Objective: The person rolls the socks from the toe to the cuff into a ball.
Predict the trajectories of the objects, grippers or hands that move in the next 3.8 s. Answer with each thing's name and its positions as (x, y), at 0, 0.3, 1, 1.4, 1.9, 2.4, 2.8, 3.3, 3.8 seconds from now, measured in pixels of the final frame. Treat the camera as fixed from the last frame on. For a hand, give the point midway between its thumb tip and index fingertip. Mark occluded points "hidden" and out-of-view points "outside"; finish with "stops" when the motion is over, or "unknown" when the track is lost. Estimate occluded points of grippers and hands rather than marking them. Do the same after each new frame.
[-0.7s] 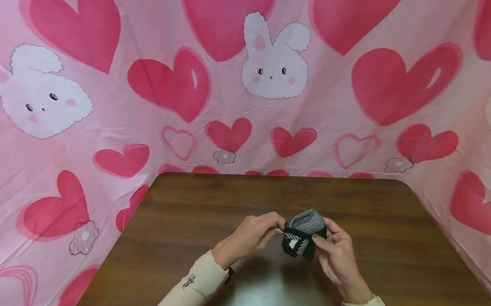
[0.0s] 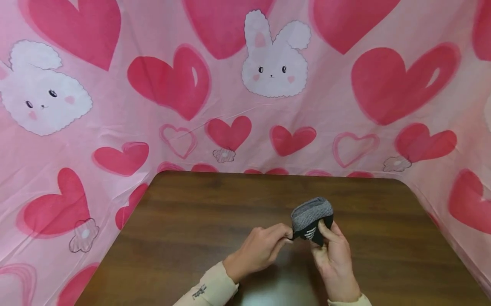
gray and black rolled socks: (311, 221) (309, 218) (290, 230) (290, 238) (287, 239) (290, 236) (287, 235) (290, 231) (290, 222)
left hand: (294, 244) (301, 252) (293, 220) (294, 230) (289, 230) (290, 227) (284, 226) (287, 222) (282, 215)
right hand: (320, 218) (318, 213) (299, 227) (301, 232) (310, 228) (309, 236) (309, 237) (303, 223) (300, 218)

